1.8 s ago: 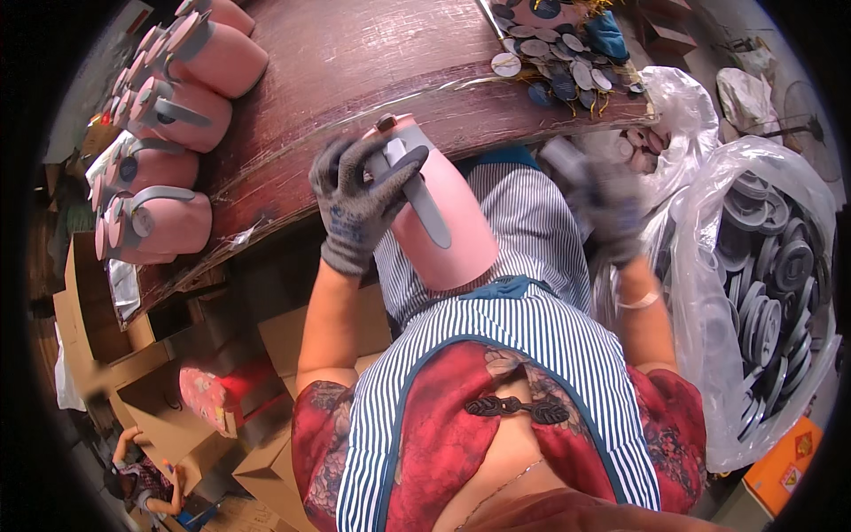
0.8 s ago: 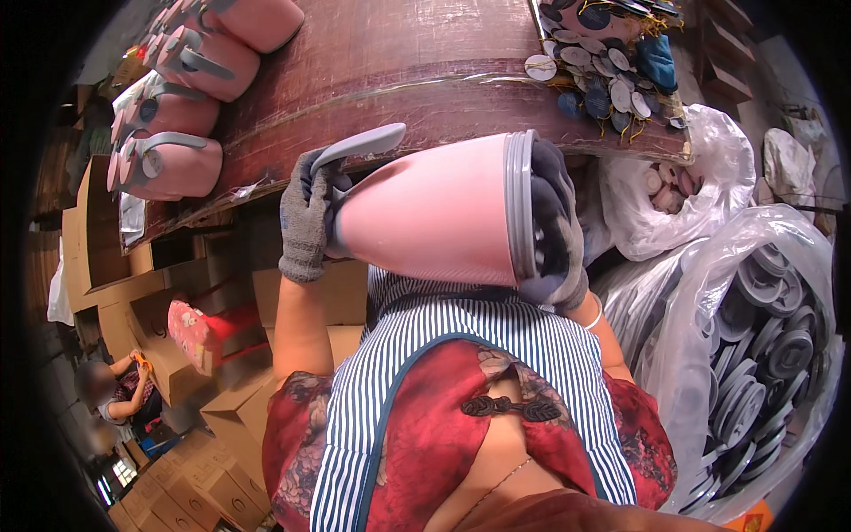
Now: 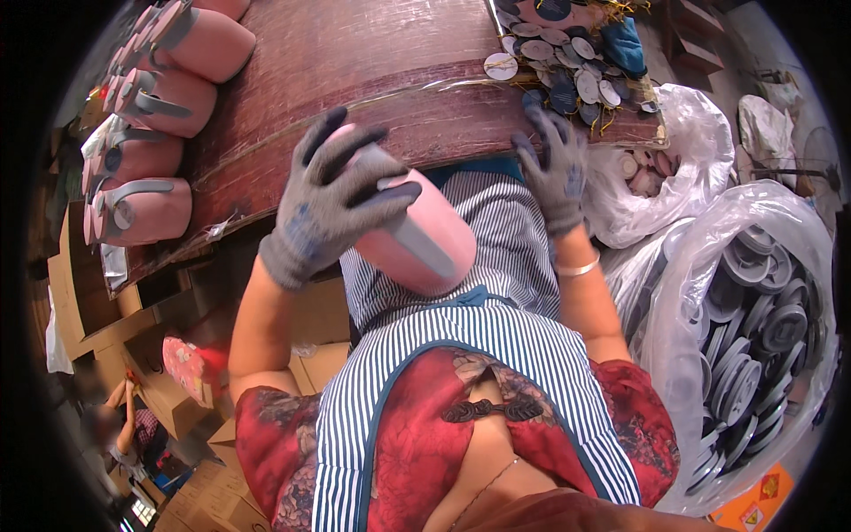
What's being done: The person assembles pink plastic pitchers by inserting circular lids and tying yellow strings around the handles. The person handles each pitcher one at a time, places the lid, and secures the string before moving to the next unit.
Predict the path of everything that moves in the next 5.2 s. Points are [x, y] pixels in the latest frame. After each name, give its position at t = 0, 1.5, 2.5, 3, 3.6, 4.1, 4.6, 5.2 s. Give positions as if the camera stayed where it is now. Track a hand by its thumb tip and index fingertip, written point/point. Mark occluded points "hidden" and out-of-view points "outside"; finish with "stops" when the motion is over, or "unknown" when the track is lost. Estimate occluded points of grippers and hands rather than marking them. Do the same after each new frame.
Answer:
pink pitcher with gray handle: [406, 223] [420, 211] [412, 209] [426, 212] [205, 151] [154, 210] [146, 217] [146, 217]
round tag with yellow string: hidden [458, 158] [369, 121] hidden hidden hidden hidden hidden
pink pitcher with gray handle: hidden hidden hidden hidden outside outside outside [331, 97]
blue round tag with yellow string: [533, 101] [416, 104] stops
left hand: [382, 207]/[415, 191] [328, 195]/[350, 173] [343, 113]/[367, 84] [409, 194]/[422, 148] [144, 160]/[135, 142] [146, 136]/[156, 86] outside [323, 66]/[302, 55]
right hand: [513, 148]/[532, 117] [477, 169]/[471, 147] [378, 239]/[371, 167] [443, 194]/[426, 157] [541, 144]/[538, 117] [645, 166]/[656, 169] [649, 179]/[657, 179] [575, 177]/[582, 156]

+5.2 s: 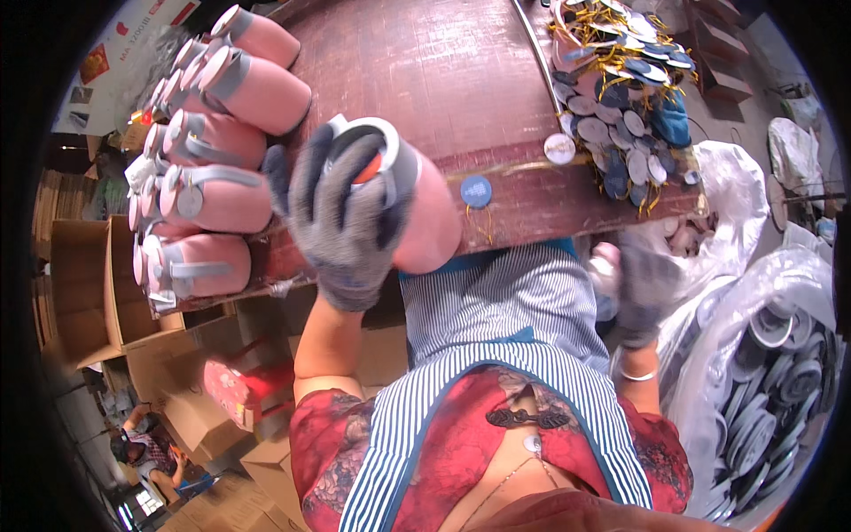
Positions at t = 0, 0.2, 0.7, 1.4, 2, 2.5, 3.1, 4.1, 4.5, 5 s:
pink pitcher with gray handle: [403, 197] [422, 199] [406, 164] [468, 344] [452, 312] [457, 305] [486, 316] [470, 294] stops
pink circular pitcher lid: [605, 269] [546, 291] [554, 269] [505, 365] [516, 310] [500, 325] [524, 259] [428, 231] stops
left hand: [398, 176]/[379, 169] [417, 225]/[347, 160] [402, 196]/[347, 183] [442, 351]/[420, 323] [480, 357]/[440, 322] [462, 346]/[440, 309] [472, 295]/[448, 269] [460, 307]/[449, 272] [451, 301]/[446, 278] [454, 305]/[444, 270]
right hand: [621, 262]/[629, 243] [540, 304]/[546, 265] [560, 288]/[569, 242] [521, 417]/[488, 325] [501, 347]/[513, 258] [503, 340]/[476, 271] [495, 239]/[472, 207] [476, 290]/[466, 266] [481, 315]/[485, 259] [507, 294]/[523, 240]

